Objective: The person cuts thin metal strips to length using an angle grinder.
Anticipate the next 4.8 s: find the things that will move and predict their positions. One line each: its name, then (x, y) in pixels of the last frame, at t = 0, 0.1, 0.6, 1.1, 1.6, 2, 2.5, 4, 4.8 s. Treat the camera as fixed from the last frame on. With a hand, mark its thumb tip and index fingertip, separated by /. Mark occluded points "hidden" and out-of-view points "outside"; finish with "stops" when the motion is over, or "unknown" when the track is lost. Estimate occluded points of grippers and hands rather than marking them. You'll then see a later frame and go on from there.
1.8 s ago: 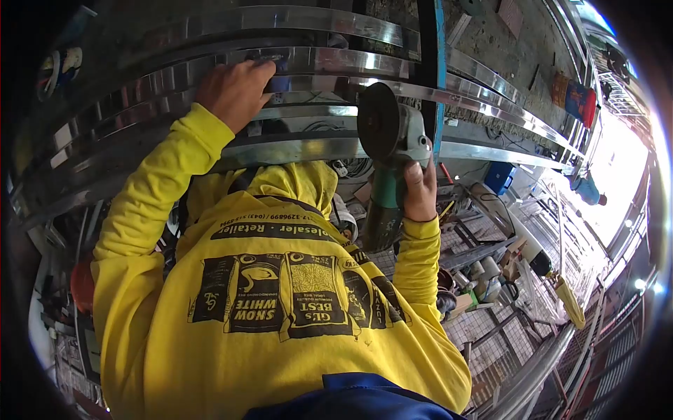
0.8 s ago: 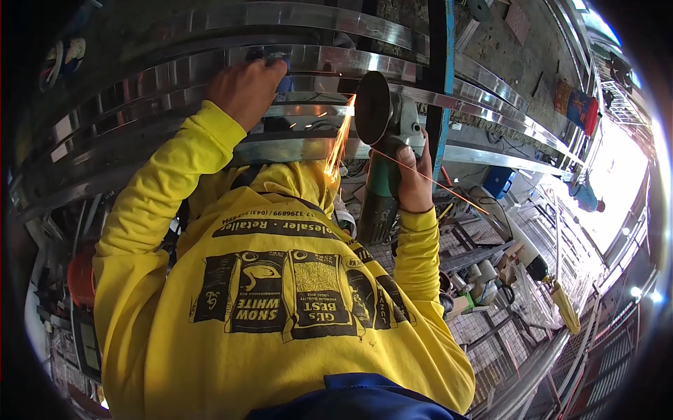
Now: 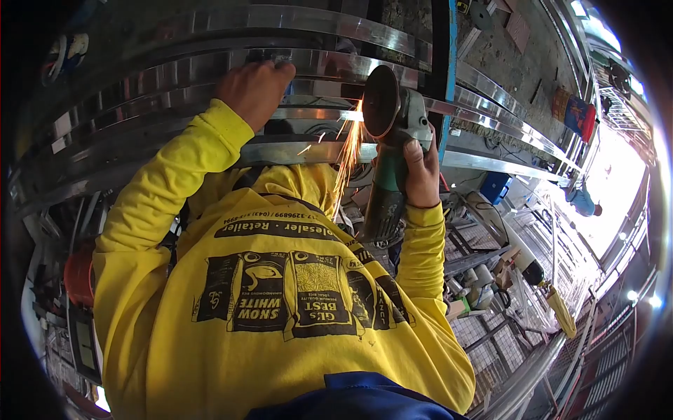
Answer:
green angle grinder: (393, 149) (393, 150) (400, 167) (390, 167) (387, 162) (388, 159) (388, 155) (312, 244) (218, 222)
thin shiny metal strip: (231, 91) (230, 91) (229, 77) (228, 86) (229, 90) (227, 92) (228, 93) (177, 72) hidden
left hand: (276, 82)/(276, 79) (275, 88)/(280, 74) (281, 97)/(276, 76) (275, 92)/(277, 73) (273, 92)/(275, 74) (268, 95)/(282, 67) (269, 92)/(274, 75) (223, 101)/(200, 57) unknown
right hand: (409, 142)/(411, 117) (411, 143)/(412, 120) (423, 168)/(418, 139) (409, 162)/(406, 136) (404, 158)/(406, 133) (400, 152)/(402, 129) (401, 150)/(404, 125) (312, 264)/(307, 237) (224, 247)/(227, 209)

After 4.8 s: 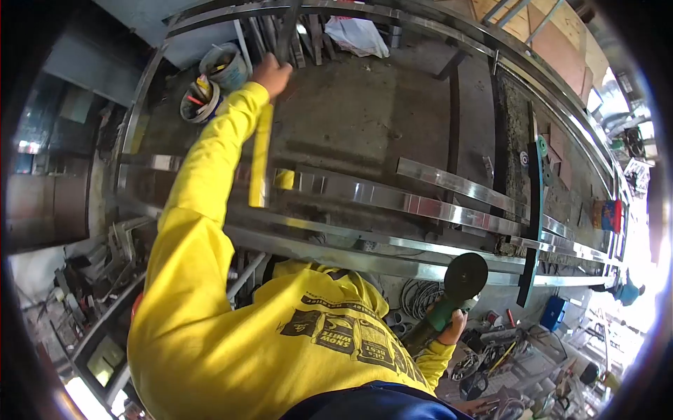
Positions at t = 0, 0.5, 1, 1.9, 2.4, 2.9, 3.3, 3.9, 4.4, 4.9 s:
green angle grinder: (450, 300) (407, 288) (399, 288) (402, 296) (375, 238) (246, 213) (218, 211) (235, 224) (223, 218) (224, 222)
thin shiny metal strip: (273, 84) (302, 86) (300, 87) (293, 77) (198, 77) (178, 82) (178, 82) (177, 83) (159, 91) (167, 87)
left hand: (289, 65)/(273, 61) (310, 76)/(297, 64) (309, 68)/(297, 61) (306, 60)/(295, 52) (205, 67)/(197, 60) (179, 75)/(175, 73) (180, 74)/(176, 73) (179, 72)/(175, 72) (162, 77)/(158, 76) (170, 76)/(166, 74)
right hand: (459, 312)/(452, 295) (415, 301)/(416, 285) (401, 297)/(408, 285) (401, 309)/(412, 301) (384, 248)/(379, 233) (236, 222)/(259, 205) (206, 216)/(234, 204) (226, 231)/(247, 223) (216, 223)/(235, 215) (212, 233)/(234, 224)

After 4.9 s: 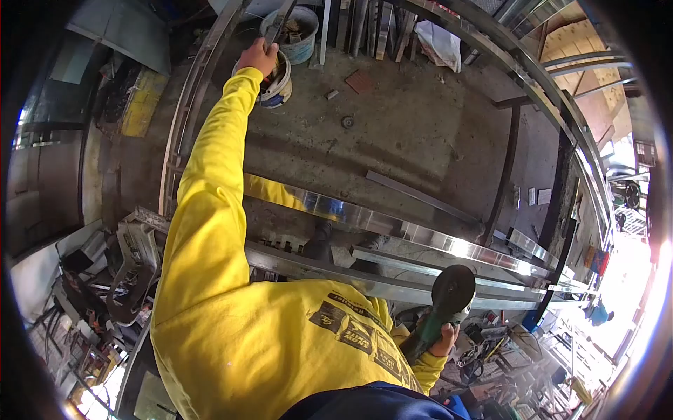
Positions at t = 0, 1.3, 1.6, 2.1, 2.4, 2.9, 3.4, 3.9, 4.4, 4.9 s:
green angle grinder: (442, 310) (441, 312) (469, 332) (496, 361) (500, 368) (564, 331) (583, 282) (580, 284) (594, 280) (575, 253)
thin shiny metal strip: (262, 60) (294, 66) (403, 124) (492, 276) (500, 277) (499, 280) (499, 280) (482, 275) (461, 271) (445, 271)
left hand: (277, 45)/(262, 38) (316, 56)/(305, 39) (415, 140)/(408, 104) (489, 279)/(499, 274) (497, 281)/(508, 277) (537, 348)/(540, 332) (553, 300)/(553, 295) (512, 293)/(516, 285) (506, 298)/(511, 291) (505, 299)/(510, 292)
right hand: (443, 327)/(445, 308) (443, 322)/(450, 299) (469, 339)/(474, 309) (497, 368)/(495, 352) (501, 377)/(499, 362) (555, 330)/(557, 325) (576, 278)/(574, 279) (573, 282)/(570, 283) (593, 274)/(589, 274) (570, 248)/(571, 251)

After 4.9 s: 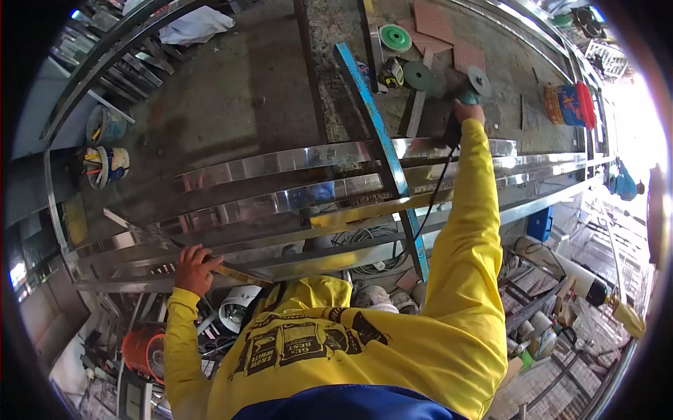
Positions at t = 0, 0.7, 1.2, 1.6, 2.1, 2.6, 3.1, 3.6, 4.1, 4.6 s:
thin shiny metal strip: (189, 252) (195, 223) stops
yellow and black tape measure: (392, 73) (387, 73) (261, 302) (300, 295) (302, 305) (304, 308) (304, 307) (305, 312) (305, 313) (294, 306)
left hand: (208, 273)/(219, 260) (228, 255)/(226, 235) (212, 291)/(211, 291) (103, 203)/(106, 205) (108, 191)/(109, 188) (105, 190)/(106, 185) (106, 188)/(107, 185) (106, 188)/(107, 186) (106, 188)/(107, 186) (102, 193)/(103, 192)
right hand: (452, 102)/(470, 106) (379, 88)/(383, 61) (254, 316)/(260, 283) (289, 301)/(296, 295) (292, 310)/(309, 301) (294, 313)/(310, 303) (293, 312)/(313, 300) (295, 317)/(314, 304) (296, 318)/(314, 305) (282, 313)/(299, 299)

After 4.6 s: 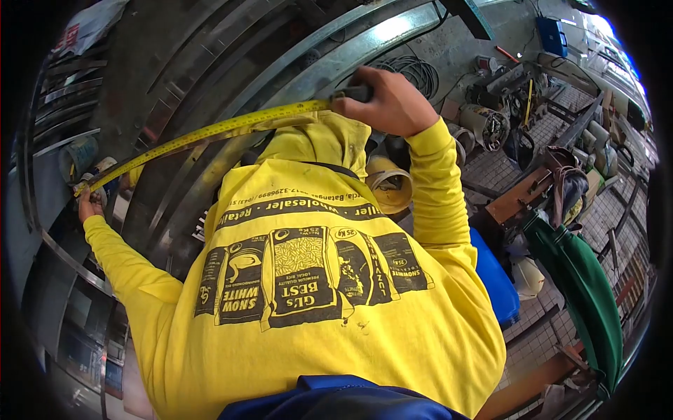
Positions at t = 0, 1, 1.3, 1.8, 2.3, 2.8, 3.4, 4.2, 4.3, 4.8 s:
yellow and black tape measure: (352, 98) (246, 226) hidden hidden hidden hidden hidden (295, 82) outside (193, 60)
left hand: (87, 187)/(88, 186) (250, 239)/(269, 211) (308, 224)/(292, 204) (290, 215)/(299, 198) (289, 198)/(312, 177) (301, 198)/(321, 177) (301, 193)/(311, 176) (244, 111)/(249, 81) (209, 96)/(216, 79) (150, 109)/(160, 87)
right hand: (339, 106)/(354, 87) (348, 172)/(355, 159) (344, 171)/(355, 158) (341, 147)/(351, 152) (327, 198)/(325, 176) (347, 146)/(365, 131) (332, 135)/(341, 133) (305, 75)/(310, 59) outside (181, 34)/(180, 26)

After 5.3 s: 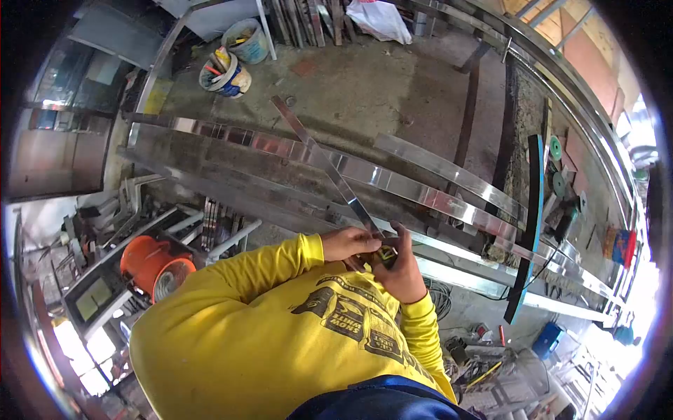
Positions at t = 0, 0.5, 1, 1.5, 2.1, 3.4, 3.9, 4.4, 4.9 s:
thin shiny metal strip: (329, 170) (329, 170) (338, 179) (347, 188) (360, 202) (367, 210) (366, 207) (369, 201) (369, 201)
yellow and black tape measure: (385, 254) (394, 266) (396, 265) (402, 269) (427, 295) (433, 291) (433, 291) (441, 262) (562, 193)
left hand: (377, 247)/(376, 250) (276, 86)/(275, 93) (280, 96)/(276, 95) (371, 236)/(388, 232) (378, 239)/(389, 228) (418, 278)/(412, 255) (424, 276)/(423, 260) (425, 241)/(418, 233) (469, 156)/(474, 133)
right hand: (376, 262)/(393, 221) (387, 272)/(399, 258) (387, 265)/(398, 255) (400, 275)/(409, 273) (426, 301)/(436, 294) (426, 297)/(445, 288) (430, 299)/(446, 292) (438, 274)/(455, 263) (561, 185)/(562, 195)

